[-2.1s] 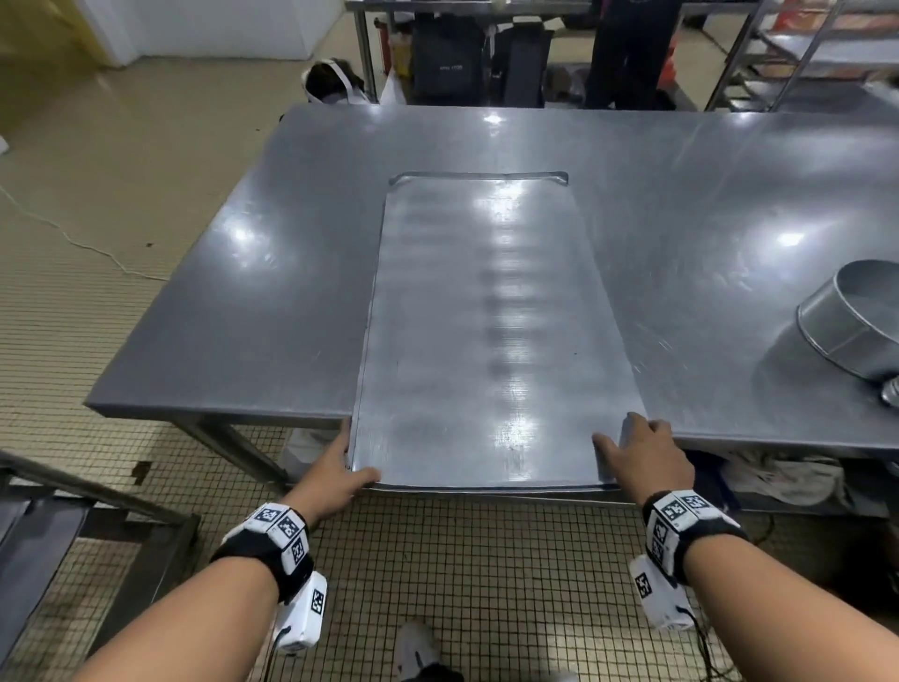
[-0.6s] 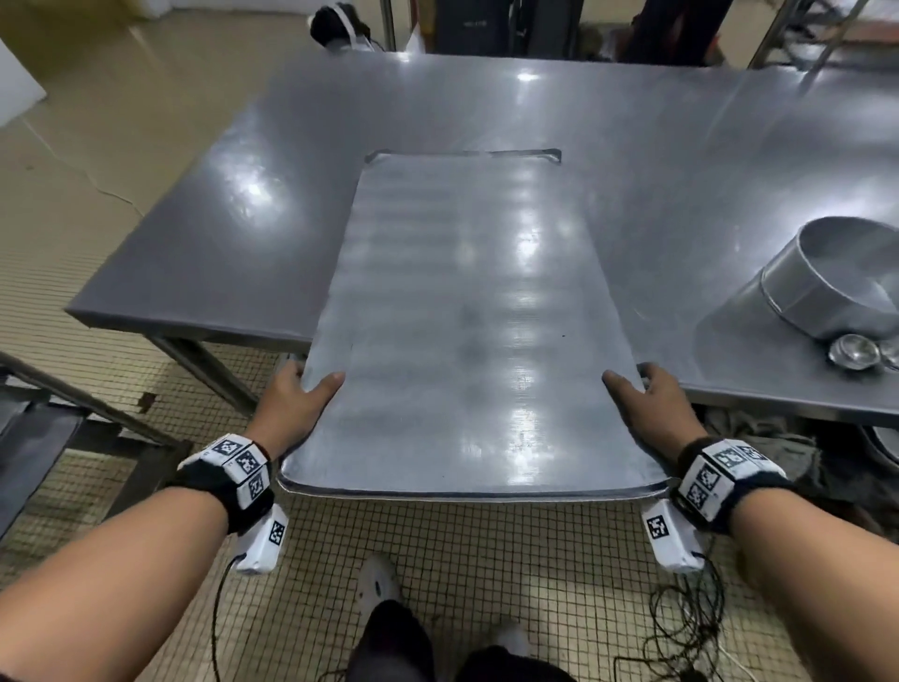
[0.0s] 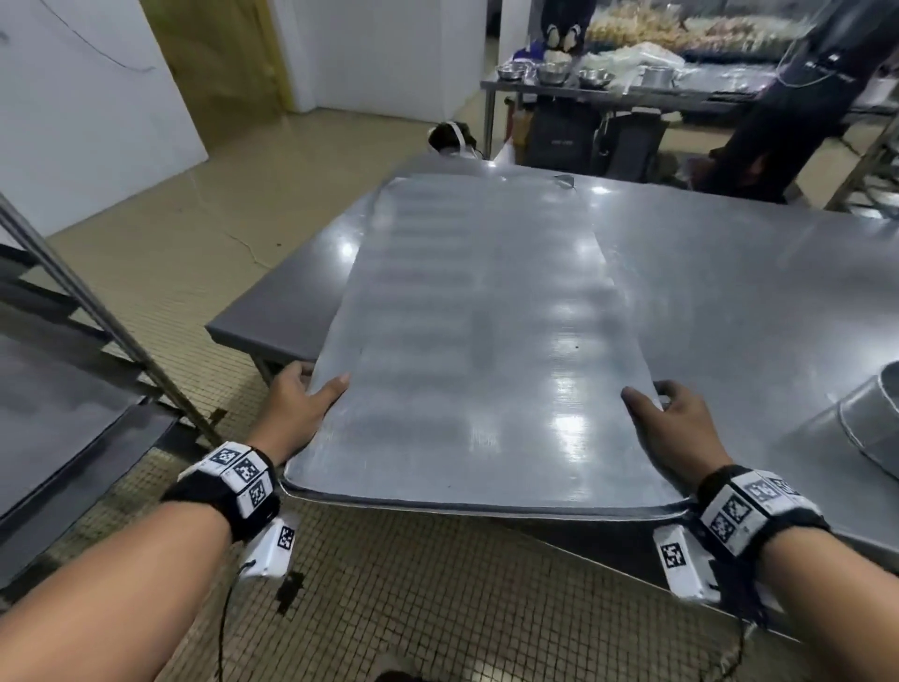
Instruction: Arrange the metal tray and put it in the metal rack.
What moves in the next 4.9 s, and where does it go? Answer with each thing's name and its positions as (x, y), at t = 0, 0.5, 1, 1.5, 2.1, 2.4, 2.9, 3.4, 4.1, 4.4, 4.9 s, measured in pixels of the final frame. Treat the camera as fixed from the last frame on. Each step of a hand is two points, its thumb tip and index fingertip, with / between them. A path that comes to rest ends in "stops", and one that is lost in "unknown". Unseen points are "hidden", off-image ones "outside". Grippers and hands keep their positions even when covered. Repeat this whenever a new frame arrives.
stack of flat metal trays: (478, 330) (352, 211) (226, 152) (80, 315) (144, 493) (122, 478) (36, 448) outside outside outside outside
left hand: (349, 379)/(328, 379) (205, 291)/(175, 298) (33, 331)/outside outside outside outside outside outside outside outside outside
right hand: (624, 391)/(630, 398) (507, 253)/(521, 255) (431, 175)/(435, 166) (336, 232)/(326, 217) (326, 357)/(344, 357) (303, 349)/(333, 346) (242, 340)/(281, 346) (195, 355)/(220, 347) (155, 361)/(183, 343) (120, 342)/(162, 329) (93, 317)/(121, 307)

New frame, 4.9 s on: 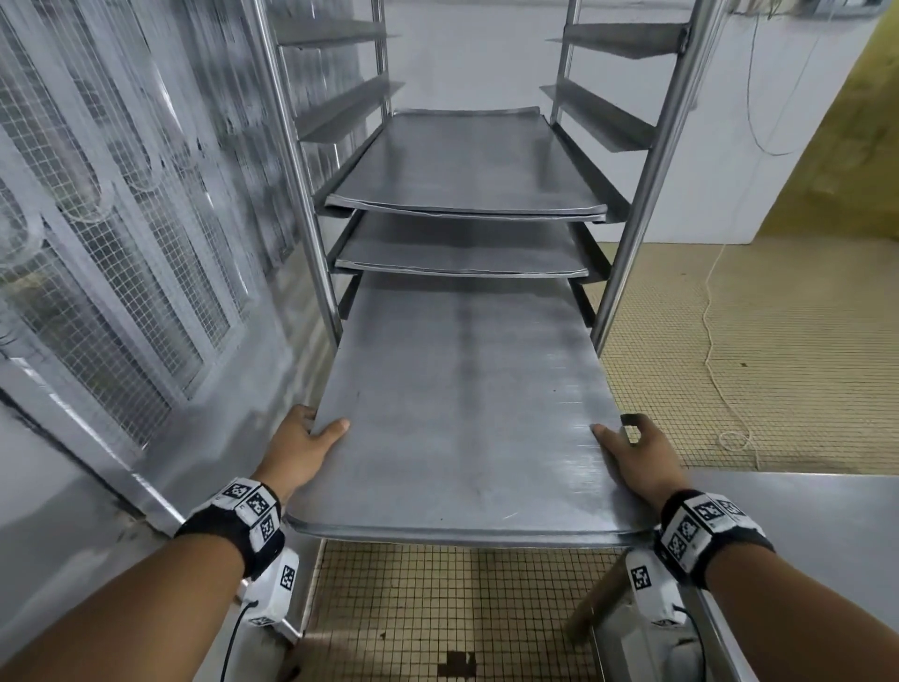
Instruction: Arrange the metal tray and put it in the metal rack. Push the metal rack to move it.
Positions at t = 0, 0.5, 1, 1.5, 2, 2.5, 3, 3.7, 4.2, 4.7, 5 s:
stack of flat metal trays: (468, 382) (469, 381) (464, 385) (460, 379) (458, 361) (462, 329) (471, 303) (466, 292) (462, 292) (461, 293) (464, 286)
left hand: (348, 418)/(324, 417) (340, 430)/(316, 413) (350, 436)/(327, 416) (435, 556)/(435, 468) (427, 488)/(416, 446) (422, 424)/(418, 403) (430, 374)/(421, 362) (430, 332)/(422, 326) (430, 320)/(424, 313) (424, 326)/(424, 307) (418, 290)/(408, 287)
right hand: (595, 426)/(617, 424) (568, 458)/(604, 430) (500, 544)/(508, 479) (494, 527)/(499, 474) (498, 486)/(501, 450) (506, 427)/(508, 410) (509, 376)/(506, 364) (501, 335)/(499, 327) (500, 323)/(498, 316) (500, 317)/(497, 316) (530, 276)/(535, 290)

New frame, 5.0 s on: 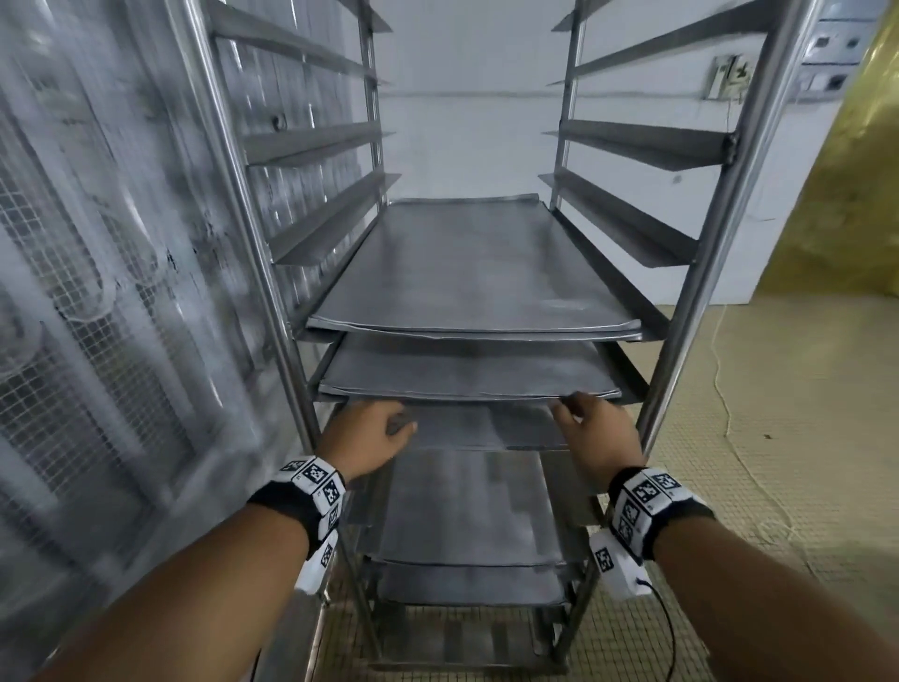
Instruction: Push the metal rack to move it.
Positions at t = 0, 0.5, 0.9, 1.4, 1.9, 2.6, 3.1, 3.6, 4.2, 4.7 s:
stack of flat metal trays: (475, 422) (475, 422) (475, 422) (478, 418) (482, 400) (474, 351) (474, 330) (489, 312) (514, 296) (510, 278)
tall metal tray rack: (472, 345) (473, 314) (475, 308) (477, 300) (479, 293) (473, 264) (478, 251) (489, 242) (504, 233) (502, 222)
left hand: (418, 423)/(406, 414) (318, 233)/(260, 196) (257, 144)/(194, 123) (248, 134)/(225, 148) (267, 132)/(243, 146) (304, 130)/(284, 141) (325, 129)/(307, 137) (358, 128)/(342, 133) (398, 126)/(376, 134) (410, 124)/(392, 125)
right hand: (553, 403)/(559, 417) (713, 218)/(740, 214) (738, 153)/(737, 190) (735, 141)/(745, 170) (724, 138)/(728, 174) (664, 135)/(672, 164) (650, 130)/(658, 159) (651, 127)/(659, 151) (653, 127)/(658, 146) (636, 127)/(640, 144)

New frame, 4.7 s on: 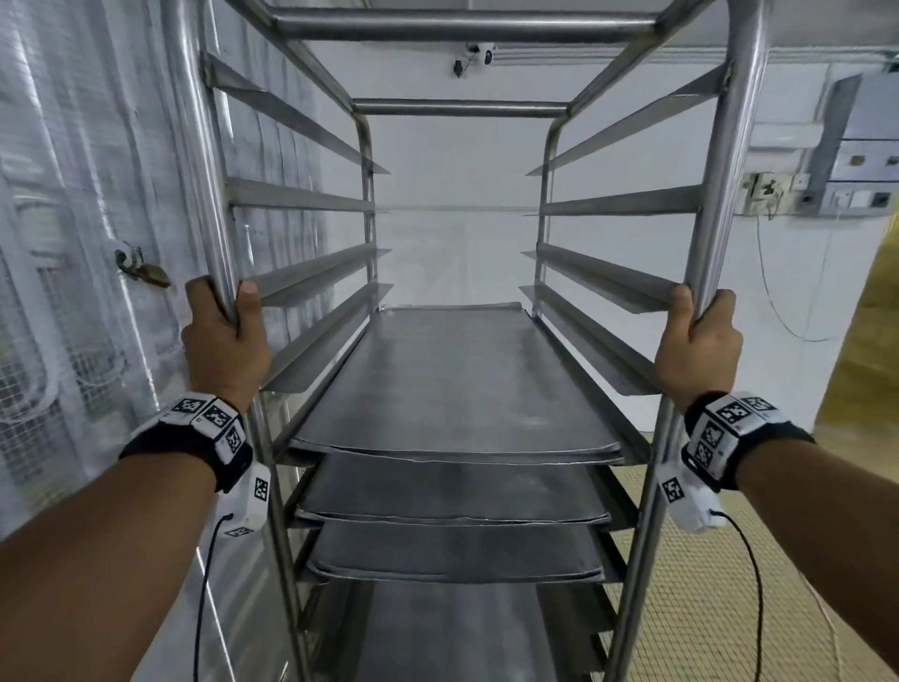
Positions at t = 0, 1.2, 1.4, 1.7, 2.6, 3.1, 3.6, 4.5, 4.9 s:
stack of flat metal trays: (455, 551) (492, 405) (503, 396) (506, 383) (459, 342) (444, 327) (443, 318) (438, 307) (433, 304)
tall metal tray rack: (457, 413) (492, 327) (501, 322) (502, 315) (459, 292) (445, 283) (444, 277) (439, 271) (434, 269)
left hand: (244, 282)/(224, 280) (376, 255)/(360, 261) (393, 252)/(376, 261) (400, 249)/(383, 255) (382, 240)/(370, 245) (374, 238)/(363, 243) (378, 236)/(369, 240) stops
right hand: (690, 289)/(697, 315) (622, 256)/(631, 272) (623, 253)/(629, 269) (612, 251)/(618, 265) (546, 243)/(553, 255) (521, 240)/(527, 251) (512, 239)/(517, 249) (501, 237)/(505, 245) (495, 237)/(499, 244)

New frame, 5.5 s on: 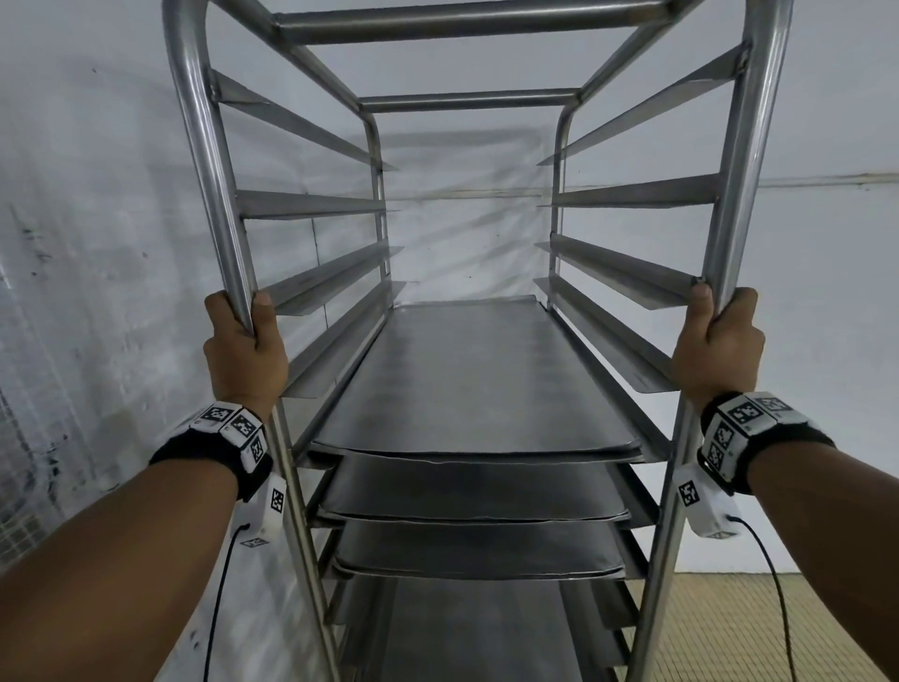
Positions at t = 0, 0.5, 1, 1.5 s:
stack of flat metal trays: (478, 548) (478, 529) (478, 530) (478, 545)
left hand: (255, 296)/(237, 307) (268, 293)/(250, 302) (276, 288)/(256, 300) (360, 324)/(273, 294)
right hand: (711, 288)/(718, 312) (698, 284)/(706, 309) (694, 283)/(710, 307) (614, 339)/(675, 313)

